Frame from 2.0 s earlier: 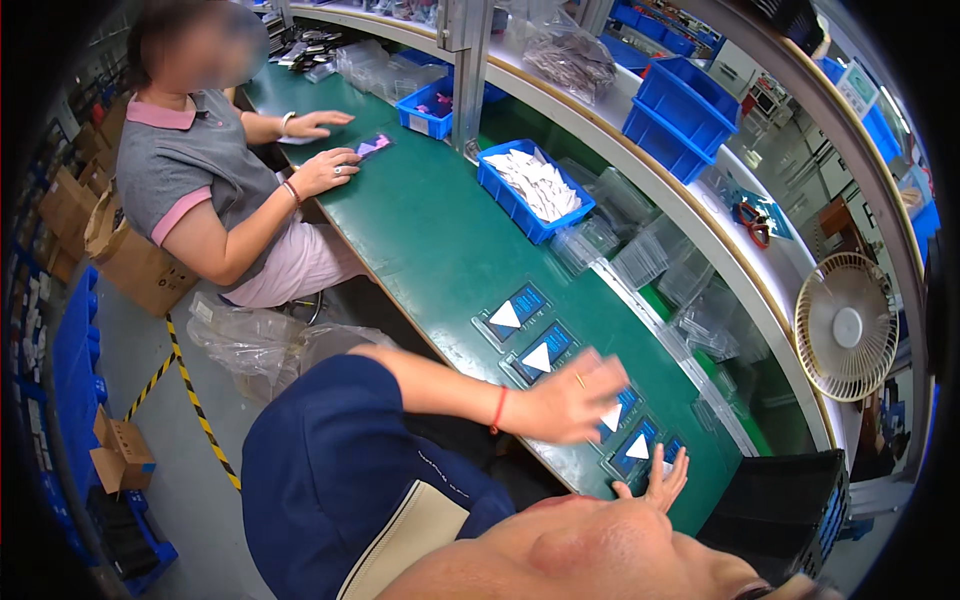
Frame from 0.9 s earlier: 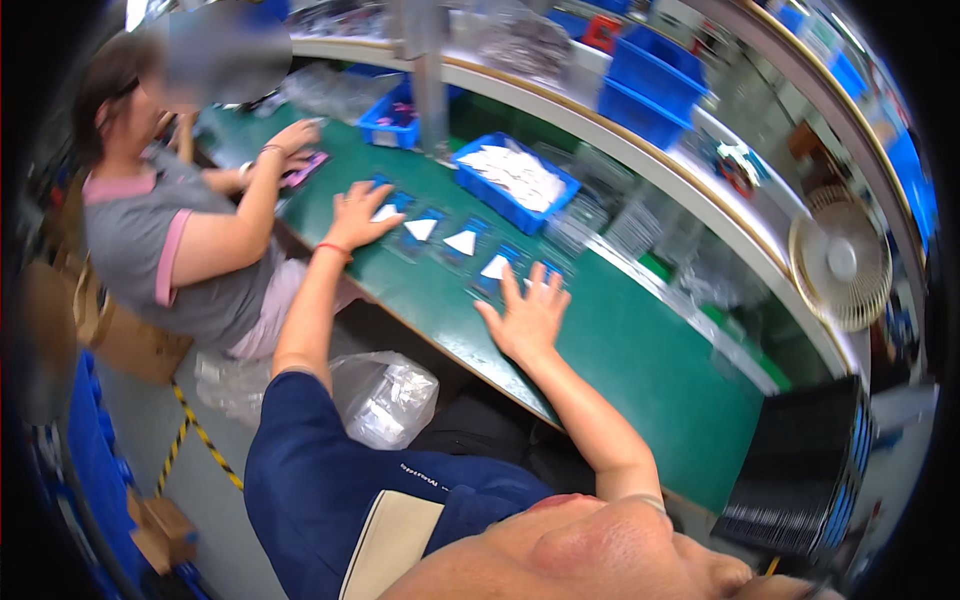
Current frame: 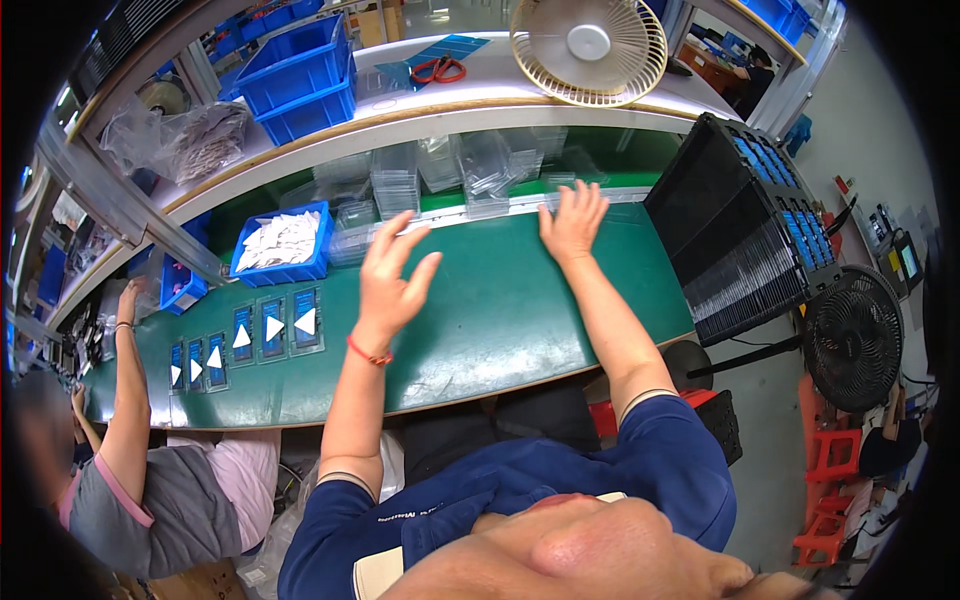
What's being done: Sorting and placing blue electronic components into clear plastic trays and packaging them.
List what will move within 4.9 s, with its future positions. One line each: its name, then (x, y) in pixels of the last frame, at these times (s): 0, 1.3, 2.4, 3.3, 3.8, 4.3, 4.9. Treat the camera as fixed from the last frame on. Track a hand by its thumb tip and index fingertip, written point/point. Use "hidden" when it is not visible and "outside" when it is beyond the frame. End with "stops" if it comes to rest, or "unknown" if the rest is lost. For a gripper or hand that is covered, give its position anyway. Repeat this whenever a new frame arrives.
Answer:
clear plastic tray: hidden (497, 275) (554, 274) stops
clear plastic tray: hidden (490, 277) (493, 275) (462, 280) stops
clear plastic tray: hidden (613, 217) (613, 217) (625, 221) (583, 260) (590, 267) (590, 267)
clear plastic tray: hidden (584, 167) (584, 167) (584, 167) (584, 167) (594, 168) (460, 249)
clear plastic tray: hidden hidden hidden hidden hidden (594, 168) (470, 243)
left hand: (435, 258)/(426, 230) (489, 273)/(488, 282) (490, 277)/(497, 283) (423, 278)/(421, 286) (434, 282)/(428, 284) (438, 278)/(433, 281) (463, 276)/(456, 263)
right hand: (539, 210)/(559, 193) (515, 282)/(520, 271) (491, 284)/(497, 251) (636, 228)/(633, 213) (581, 248)/(591, 251) (590, 183)/(605, 170) (475, 275)/(478, 233)

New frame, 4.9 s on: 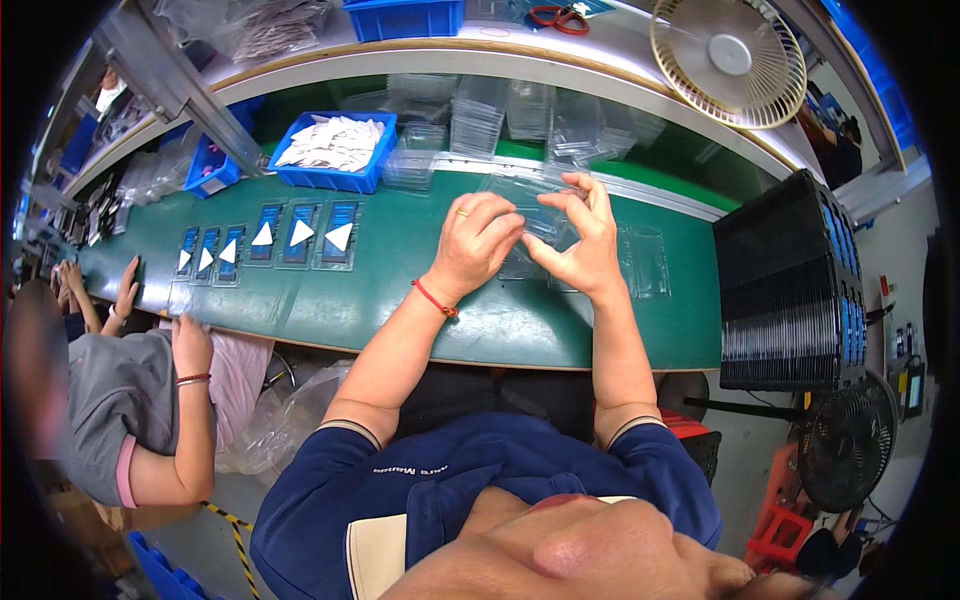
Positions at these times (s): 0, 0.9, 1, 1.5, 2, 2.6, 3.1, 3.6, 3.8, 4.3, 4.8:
clear plastic tray: (528, 207) (494, 223) (466, 223) (460, 239) (453, 245) stops
clear plastic tray: (537, 202) (657, 213) (683, 236) (671, 265) stops
left hand: (520, 235)/(519, 220) (471, 208)/(476, 209) (441, 216)/(447, 217) (433, 232)/(429, 226) (414, 229)/(408, 223) (413, 229)/(412, 231) stops
right hand: (534, 239)/(551, 196) (635, 206)/(665, 182) (668, 215)/(698, 199) (653, 237)/(676, 223) (863, 295)/(872, 301) (858, 290)/(871, 309) (841, 280)/(860, 301) (827, 275)/(844, 300) (841, 260)/(858, 285) (828, 207)/(850, 230) (824, 203)/(849, 222)

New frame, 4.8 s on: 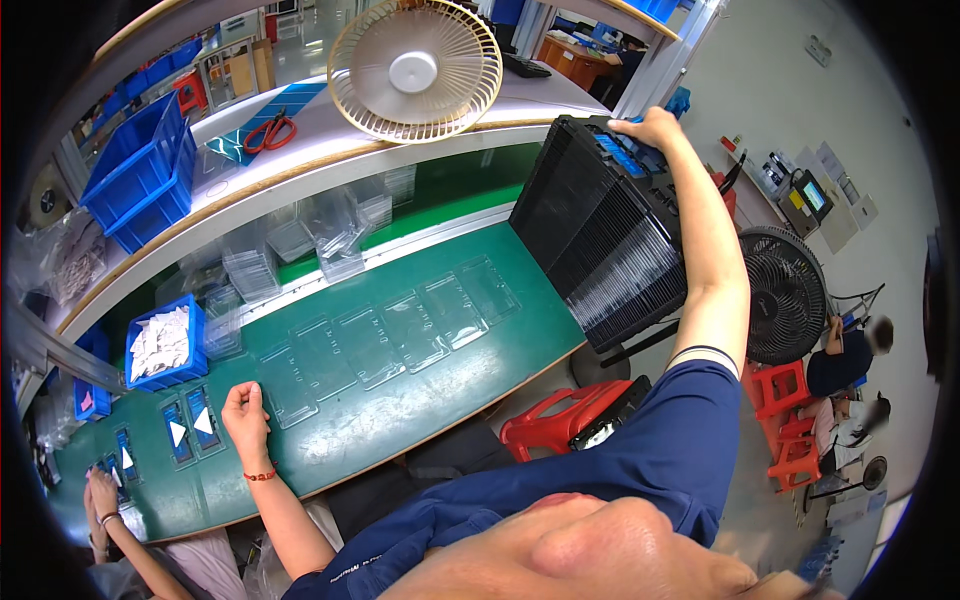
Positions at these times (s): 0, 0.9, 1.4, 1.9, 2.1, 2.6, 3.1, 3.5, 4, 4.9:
blue and black battery: hidden hidden (526, 145) (322, 427) (306, 435) (286, 388) (274, 400) stops
blue and black battery: hidden hidden (529, 143) (326, 422) (306, 432) (284, 427) (329, 343) (324, 359) (313, 366) (313, 366)
blue and black battery: hidden hidden (529, 142) (325, 421) (303, 434) (280, 432) (307, 405) (314, 394) (367, 328) (361, 350)
blue and black battery: hidden hidden (529, 142) (315, 431) (293, 445) (269, 446) (291, 419) (296, 410) (319, 398) (416, 329)
blue and black battery: hidden hidden (530, 141) (320, 423) (297, 438) (273, 442) (293, 416) (298, 411) (317, 399) (349, 380)
blue and black battery: hidden hidden (530, 141) (317, 425) (295, 442) (270, 448) (288, 424) (292, 419) (309, 407) (334, 389)
left hand: (254, 385)/(255, 388) (257, 383)/(259, 385) (324, 393)/(316, 372) (356, 430)/(354, 403) (330, 437)/(325, 417) (305, 437)/(299, 417) (325, 417)/(321, 397) (329, 411)/(323, 389) (345, 400)/(343, 382) (365, 388)/(360, 367)
right hand: (608, 130)/(647, 126) (577, 138)/(617, 130) (499, 164)/(515, 150) (325, 410)/(314, 381) (315, 416)/(297, 392) (295, 372)/(289, 343) (335, 339)/(322, 308) (331, 358)/(321, 331) (365, 334)/(355, 294) (419, 322)/(411, 296)

